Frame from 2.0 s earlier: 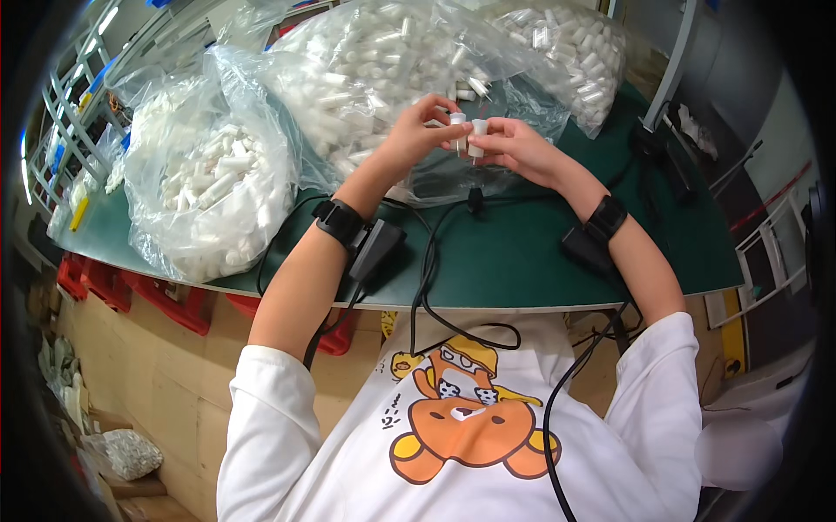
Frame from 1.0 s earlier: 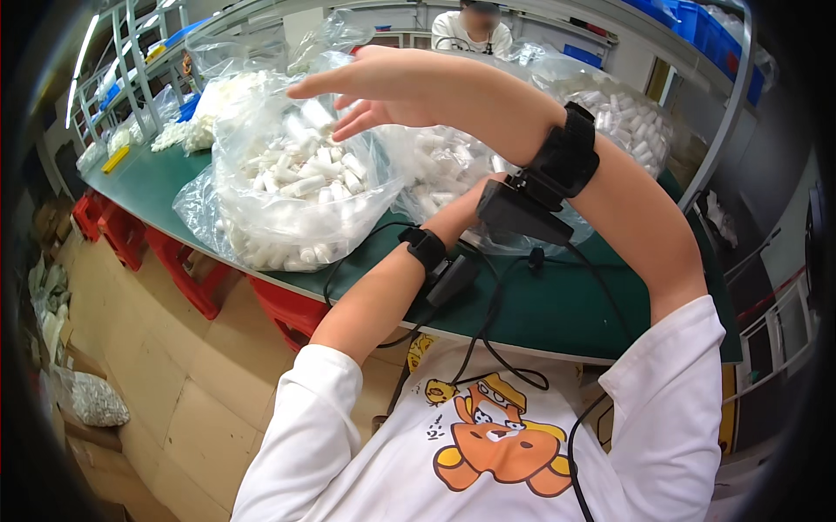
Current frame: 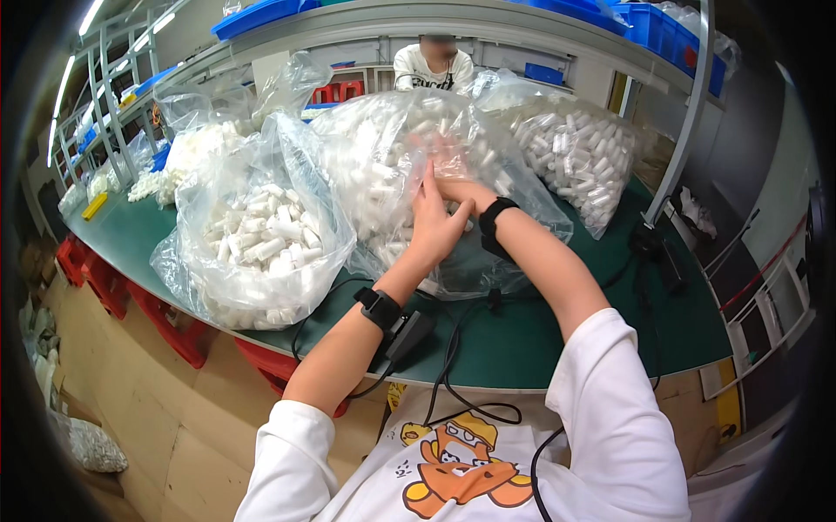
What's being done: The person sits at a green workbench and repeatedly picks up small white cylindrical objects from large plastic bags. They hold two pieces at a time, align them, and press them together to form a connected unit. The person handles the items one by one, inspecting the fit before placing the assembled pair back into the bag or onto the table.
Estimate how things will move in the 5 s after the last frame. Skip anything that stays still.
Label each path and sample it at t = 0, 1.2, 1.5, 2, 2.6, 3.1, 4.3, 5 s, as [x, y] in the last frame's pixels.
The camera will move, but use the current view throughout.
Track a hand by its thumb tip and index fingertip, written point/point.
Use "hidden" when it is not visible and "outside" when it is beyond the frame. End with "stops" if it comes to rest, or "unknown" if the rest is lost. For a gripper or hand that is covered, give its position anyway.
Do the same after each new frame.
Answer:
white cylindrical capacitor: hidden hidden [506, 241] [516, 227] [521, 232] [525, 229] [526, 230] [547, 230]
white cylindrical capacitor: hidden hidden hidden [481, 252] [477, 233] [487, 224] [469, 214] [448, 207]
left hand: [470, 202]/[429, 163] [475, 256]/[481, 246] [480, 258]/[485, 248] [485, 261]/[481, 254] [480, 238]/[477, 224] [493, 232]/[494, 218] [487, 207]/[484, 210] [446, 190]/[468, 190]
right hand: [413, 181]/[411, 143] [501, 217]/[509, 221] [513, 218]/[499, 238] [506, 238]/[506, 223] [514, 236]/[501, 215] [519, 233]/[508, 214] [521, 226]/[514, 225] [550, 214]/[525, 220]

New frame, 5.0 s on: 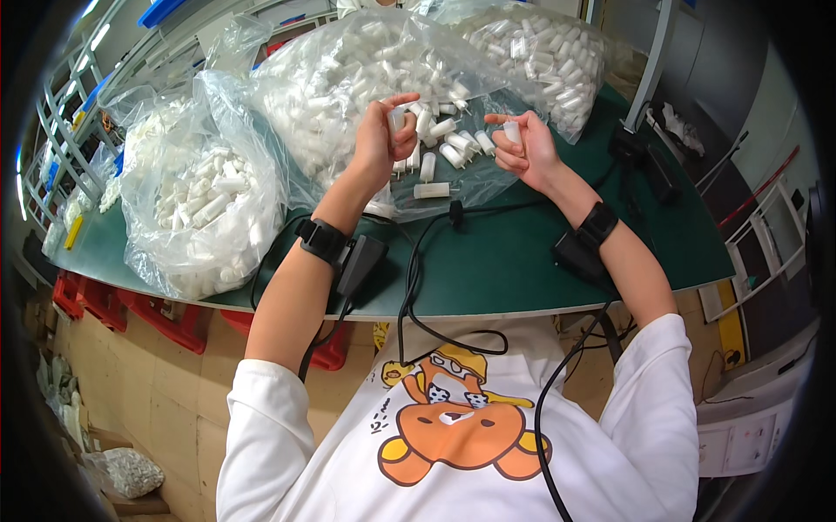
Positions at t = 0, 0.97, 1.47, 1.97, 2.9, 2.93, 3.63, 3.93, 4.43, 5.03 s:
white cylindrical capacitor: [513, 136] [488, 147] [473, 154] [471, 157] [482, 148] [478, 148] [477, 95] [221, 101] hidden hidden
white cylindrical capacitor: [396, 123] [397, 124] [408, 127] [412, 134] [434, 132] [434, 132] [449, 86] hidden hidden hidden
white cylindrical capacitor: [432, 191] [432, 191] [432, 191] [432, 191] [432, 191] [432, 191] [432, 191] [435, 189] [440, 187] [446, 154]
left hand: [390, 104]/[417, 102] [401, 103]/[408, 112] [395, 100]/[428, 114] [419, 112]/[439, 122] [427, 118]/[450, 117] [428, 118]/[451, 118] [465, 145]/[471, 154] [461, 192]/[472, 169] [447, 199]/[457, 176] [452, 165]/[456, 150]
right hand: [514, 119]/[486, 127] [485, 129]/[469, 143] [468, 154]/[457, 151] [464, 161]/[456, 158] [483, 130]/[456, 145] [481, 131]/[456, 146] [482, 86]/[455, 90] [212, 138]/[239, 111] [324, 152]/[336, 168] [477, 147]/[495, 149]

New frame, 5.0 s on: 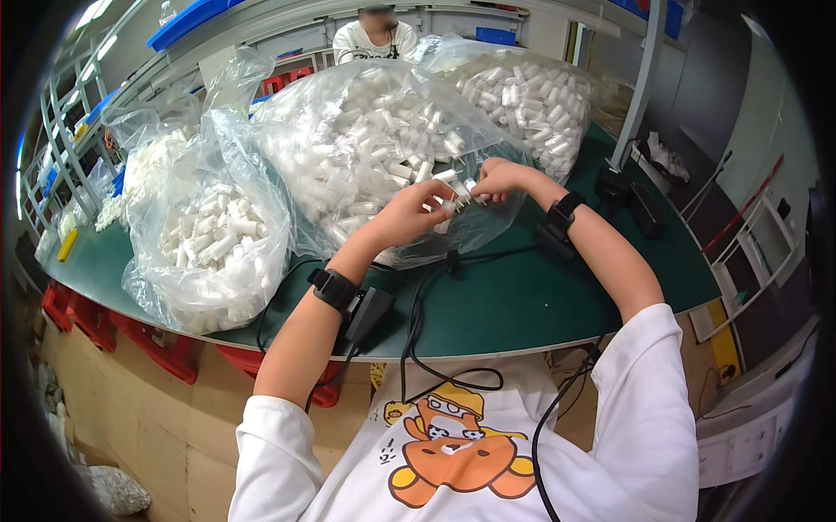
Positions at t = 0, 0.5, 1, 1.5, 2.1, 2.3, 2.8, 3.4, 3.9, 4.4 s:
white cylindrical capacitor: [445, 206] [446, 197] [438, 196] [437, 198] [438, 198] [437, 200] [438, 197] [432, 201] [424, 194] [431, 188]
white cylindrical capacitor: [473, 188] [481, 159] [485, 188] [490, 190] [483, 190] [483, 190] [482, 196] [483, 197] [480, 198] [469, 195]
left hand: [449, 214]/[453, 199] [441, 214]/[447, 193] [441, 215]/[449, 200] [442, 206]/[449, 202] [443, 198]/[453, 199] [439, 187]/[453, 199] [438, 179]/[449, 199] [446, 183]/[441, 197] [434, 179]/[430, 188] [429, 165]/[438, 172]
right hand: [471, 194]/[488, 195] [482, 164]/[475, 159] [479, 190]/[475, 191] [485, 169]/[485, 193] [489, 171]/[468, 188] [486, 172]/[471, 192] [481, 179]/[473, 200] [483, 179]/[473, 201] [484, 178]/[467, 200] [473, 189]/[460, 197]

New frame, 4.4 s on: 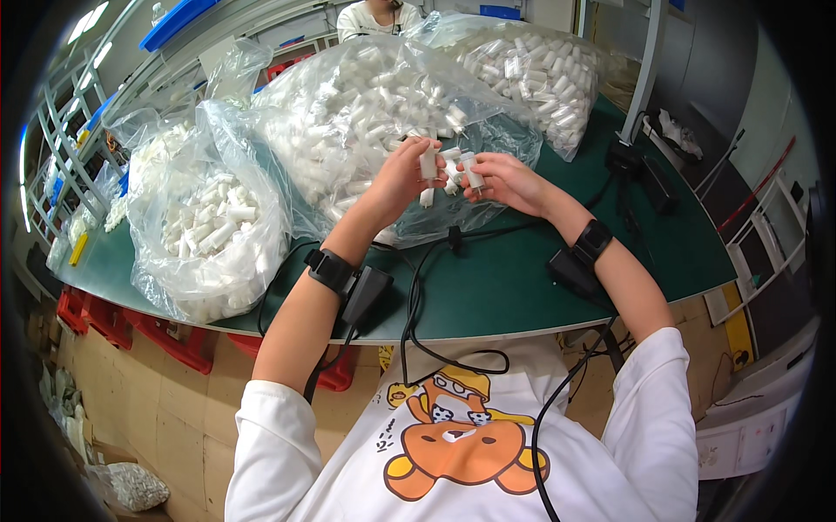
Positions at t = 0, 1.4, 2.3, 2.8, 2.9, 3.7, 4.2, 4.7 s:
white cylindrical capacitor: [428, 163] [422, 144] hidden hidden hidden hidden hidden hidden
white cylindrical capacitor: [472, 170] [442, 146] hidden hidden hidden hidden hidden hidden
white cylindrical capacitor: hidden hidden hidden [433, 191] [431, 190] [433, 173] stops
white cylindrical capacitor: hidden hidden hidden [453, 164] [459, 166] [484, 173] [482, 177] [489, 168]
left hand: [427, 140]/[438, 147] [398, 118]/[420, 132] [427, 192]/[427, 179] [440, 204]/[443, 194] [438, 200]/[441, 192] [441, 177]/[451, 170] [438, 157]/[446, 174] [435, 152]/[450, 170]
right hand: [475, 163]/[462, 172] [416, 163]/[421, 159] [362, 156]/[366, 166] [452, 175]/[474, 176] [461, 172]/[482, 172] [483, 176]/[475, 176] [480, 157]/[475, 180] [491, 145]/[478, 167]

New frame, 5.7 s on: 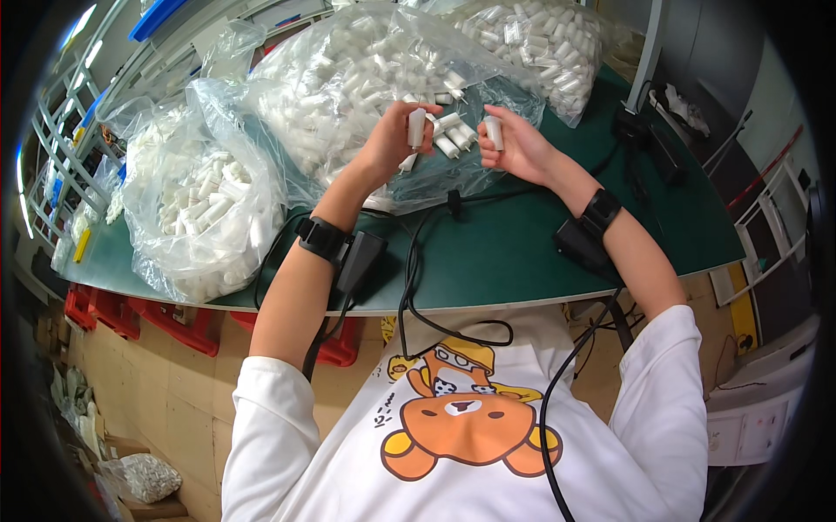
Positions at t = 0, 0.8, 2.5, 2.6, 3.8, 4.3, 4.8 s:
white cylindrical capacitor: [417, 128] [416, 131] [414, 117] [415, 117] [411, 124] [436, 132] [447, 138]
white cylindrical capacitor: [494, 133] [494, 142] [501, 133] [502, 133] [491, 139] [471, 136] [479, 137]
left hand: [422, 113]/[442, 112] [425, 108]/[432, 126] [418, 99]/[423, 120] [420, 98]/[425, 119] [419, 102]/[427, 112] [437, 119]/[450, 117] [450, 130]/[451, 124]
right hand: [487, 115]/[483, 134] [481, 124]/[488, 140] [492, 115]/[503, 141] [492, 114]/[502, 141] [489, 113]/[484, 145] [468, 145]/[453, 135] [463, 151]/[459, 137]

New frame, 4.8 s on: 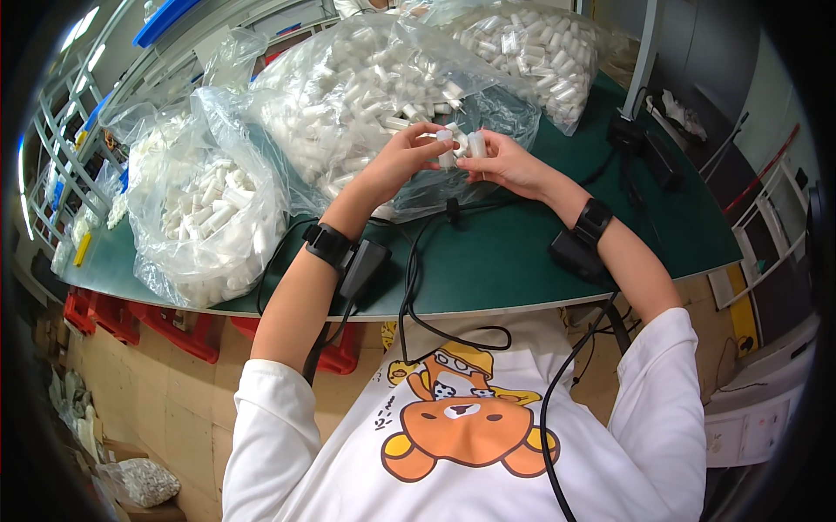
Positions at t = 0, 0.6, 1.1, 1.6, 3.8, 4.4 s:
white cylindrical capacitor: [445, 147] [454, 147] [213, 109] hidden hidden hidden
white cylindrical capacitor: [477, 146] [477, 145] [240, 97] hidden hidden hidden
left hand: [449, 140]/[449, 134] [444, 136]/[449, 138] [447, 146]/[455, 154] [430, 145]/[440, 159] [430, 125]/[434, 134] [418, 121]/[427, 127]
right hand: [461, 161]/[457, 147] [459, 152]/[460, 153] [214, 130]/[238, 128] [351, 142]/[359, 157] [458, 135]/[470, 157] [475, 122]/[470, 147]

